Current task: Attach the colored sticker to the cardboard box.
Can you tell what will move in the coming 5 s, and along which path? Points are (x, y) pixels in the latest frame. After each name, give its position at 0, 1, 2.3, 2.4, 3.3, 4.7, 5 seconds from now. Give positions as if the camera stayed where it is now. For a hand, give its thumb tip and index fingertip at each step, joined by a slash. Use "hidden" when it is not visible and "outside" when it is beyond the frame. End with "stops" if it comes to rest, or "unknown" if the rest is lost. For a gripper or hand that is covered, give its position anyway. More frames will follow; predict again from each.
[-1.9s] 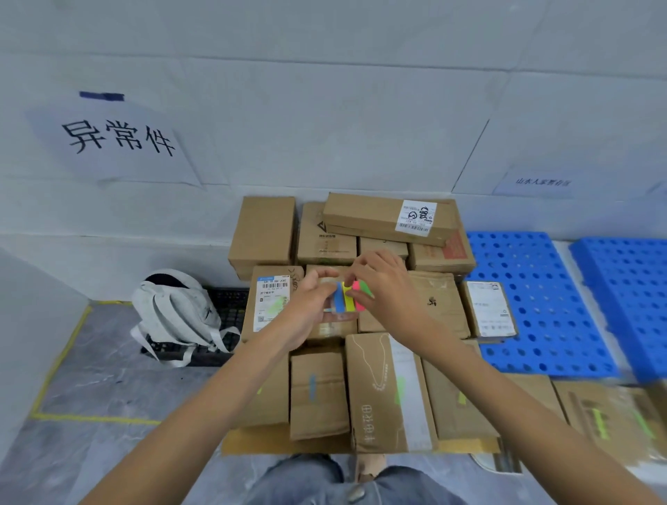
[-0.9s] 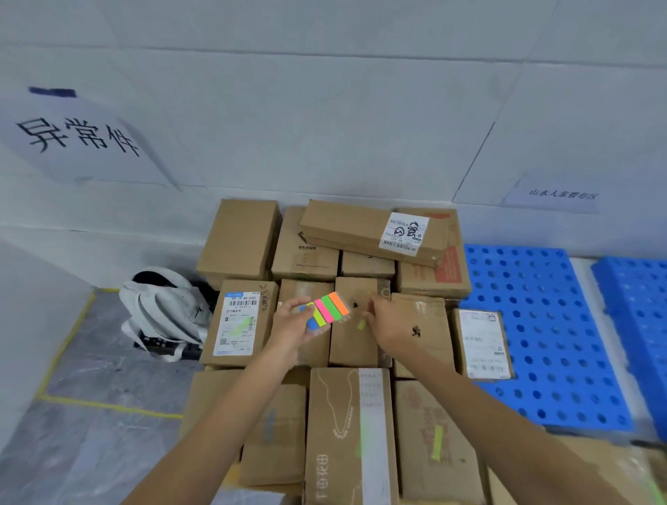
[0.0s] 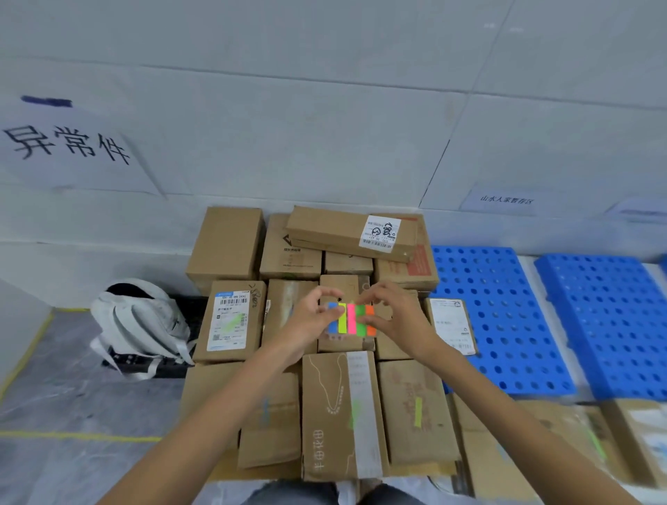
pad of multicolored sticky tabs: (351, 319) (386, 318) (362, 303) (362, 302) (369, 302) (370, 306) (355, 296)
green sticker strip: hidden hidden hidden hidden hidden (383, 309) (393, 298)
left hand: (344, 307)/(344, 297) (376, 307)/(376, 297) (361, 291)/(349, 286) (361, 294)/(350, 286) (372, 292)/(367, 283) (376, 297)/(365, 286) (359, 290)/(346, 279)
right hand: (359, 319)/(356, 303) (388, 308)/(392, 301) (367, 302)/(368, 290) (367, 302)/(372, 290) (373, 289)/(372, 286) (390, 298)/(384, 285) (398, 296)/(395, 293)

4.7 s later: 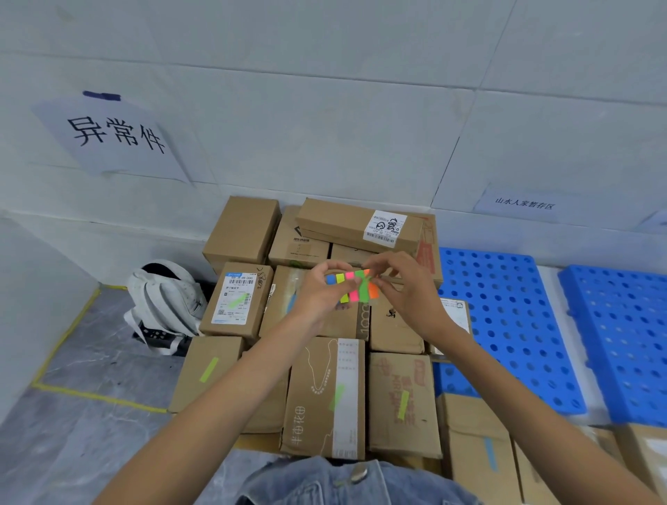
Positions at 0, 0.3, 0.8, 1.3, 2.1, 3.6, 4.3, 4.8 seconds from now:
pad of multicolored sticky tabs: (352, 286) (343, 279) (324, 279) (362, 309) (388, 343) (431, 371) (467, 337) (465, 328)
green sticker strip: (364, 289) (375, 280) (397, 303) (399, 313) hidden (407, 332) hidden hidden
left hand: (360, 278)/(352, 268) (347, 272)/(336, 262) (327, 273)/(316, 266) (364, 302)/(355, 293) (394, 334)/(384, 323) (417, 353)/(432, 350) (455, 316)/(466, 317) (458, 303)/(465, 307)
right hand: (373, 280)/(365, 266) (380, 279)/(375, 275) (403, 307)/(398, 303) (393, 325)/(395, 312) (412, 325)/(409, 319) (422, 361)/(423, 360) (465, 326)/(465, 331) (471, 315)/(466, 317)

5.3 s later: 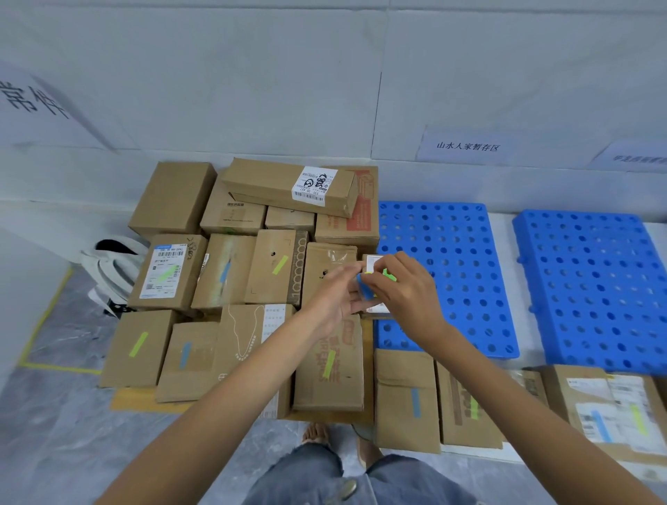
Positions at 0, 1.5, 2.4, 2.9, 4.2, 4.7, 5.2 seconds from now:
pad of multicolored sticky tabs: (371, 284) (341, 283) (302, 276) (218, 270) (234, 183) (234, 164) (220, 175)
long narrow cardboard box with white label: (289, 187) (289, 187) (289, 187) (289, 187) (289, 187) (286, 184) (273, 182)
blue sticker strip: (364, 285) (384, 287) (381, 285) stops
yellow sticker strip: hidden hidden hidden hidden (300, 164) (314, 180) (301, 257)
left hand: (363, 264)/(373, 266) (327, 285)/(328, 277) (288, 266)/(289, 262) (206, 254)/(213, 247) (222, 180)/(225, 183) (222, 162)/(226, 164) (208, 173)/(213, 176)
right hand: (380, 276)/(372, 278) (389, 274)/(389, 278) (299, 264)/(297, 248) (210, 261)/(214, 246) (318, 162)/(314, 164) (310, 176)/(345, 170) (341, 179)/(339, 160)

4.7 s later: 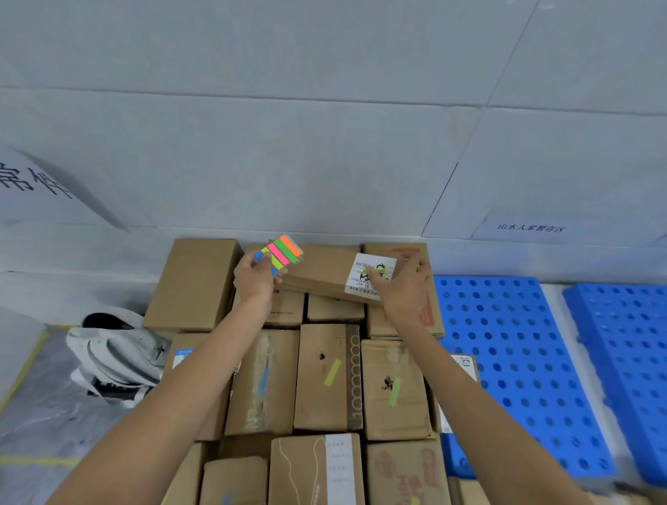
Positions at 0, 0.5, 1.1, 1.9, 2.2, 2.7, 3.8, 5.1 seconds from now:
pad of multicolored sticky tabs: (278, 255) (263, 270) (236, 381) (265, 400) (269, 396) (206, 363) (133, 310) (133, 316)
long narrow cardboard box with white label: (333, 273) (322, 274) (318, 376) stops
yellow sticker strip: (373, 274) (368, 375) stops
green sticker strip: hidden hidden hidden hidden hidden hidden (133, 306) (190, 290)
left hand: (265, 254)/(268, 255) (250, 270)/(254, 271) (219, 379)/(219, 368) (247, 389)/(260, 384) (250, 384)/(262, 372) (194, 351)/(207, 345) (125, 302)/(139, 303) (120, 314)/(123, 318)
right hand: (367, 268)/(404, 258) (406, 273)/(402, 252) (408, 373)/(401, 344) (277, 418)/(277, 368) (282, 413)/(275, 370) (219, 375)/(225, 368) (131, 298)/(133, 298) (190, 288)/(187, 291)

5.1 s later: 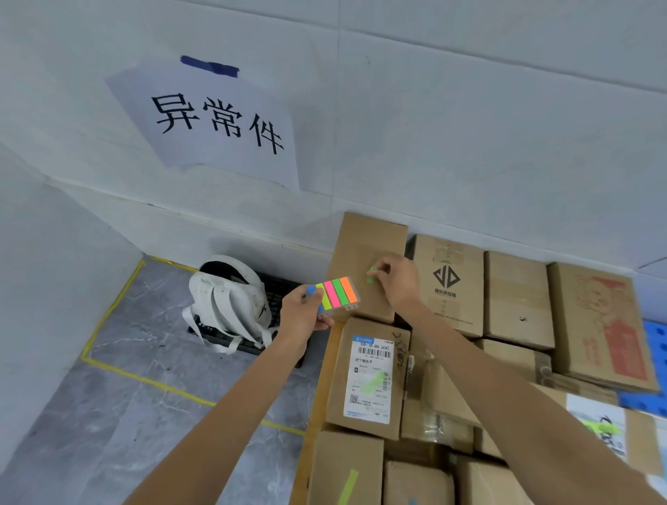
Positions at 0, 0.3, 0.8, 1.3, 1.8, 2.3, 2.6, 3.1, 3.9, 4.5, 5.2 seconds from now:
pad of multicolored sticky tabs: (332, 295) (344, 295) (408, 318) (471, 362) (470, 345) (417, 285) (413, 289) (442, 307) (508, 398) (519, 354) (543, 340)
blue sticker strip: hidden hidden hidden hidden (452, 349) (464, 292) (455, 291) stops
yellow sticker strip: hidden hidden hidden hidden hidden hidden hidden hidden (491, 395) (587, 353) (523, 313)
left hand: (318, 289)/(324, 295) (330, 289)/(333, 295) (387, 305)/(400, 314) (453, 350)/(476, 366) (462, 331)/(466, 337) (403, 285)/(406, 280) (399, 286)/(401, 284) (431, 300)/(435, 297) (495, 379)/(503, 386) (512, 347)/(504, 345) (532, 332)/(533, 331)
right hand: (370, 272)/(371, 277) (376, 268)/(380, 256) (405, 335)/(402, 303) (457, 356)/(456, 341) (455, 350)/(458, 347) (472, 287)/(474, 290) (448, 290)/(460, 284) (455, 300)/(445, 281) (495, 384)/(506, 381) (603, 350)/(615, 356) (521, 311)/(536, 293)

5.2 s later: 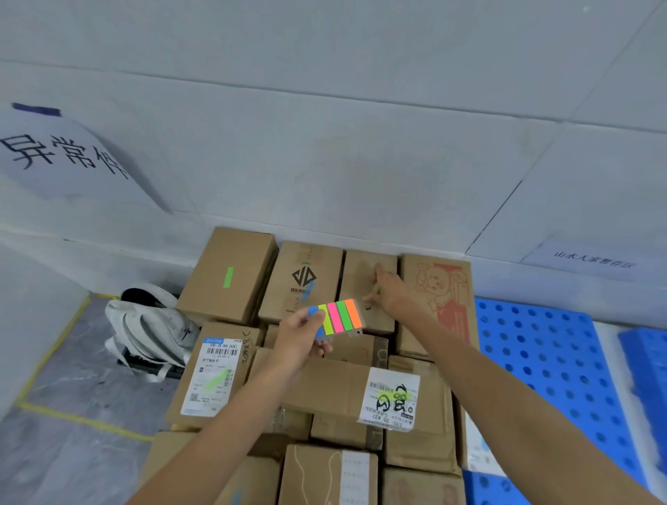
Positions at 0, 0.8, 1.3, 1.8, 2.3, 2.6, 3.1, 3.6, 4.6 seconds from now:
pad of multicolored sticky tabs: (336, 318) (379, 364) (399, 386) (380, 355) (378, 336) (362, 337) (371, 484) outside outside
green sticker strip: hidden hidden (411, 385) (440, 356) (444, 320) (444, 320) (447, 315) stops
left hand: (324, 311)/(329, 311) (370, 350)/(373, 354) (389, 372)/(392, 372) (365, 344)/(372, 354) (368, 328)/(369, 327) (350, 329)/(352, 330) (349, 482)/(357, 464) outside outside
right hand: (367, 300)/(377, 282) (390, 361)/(389, 342) (419, 379)/(422, 382) (460, 356)/(465, 364) (455, 312)/(462, 316) (449, 313)/(462, 312) (449, 482)/(420, 492) outside outside

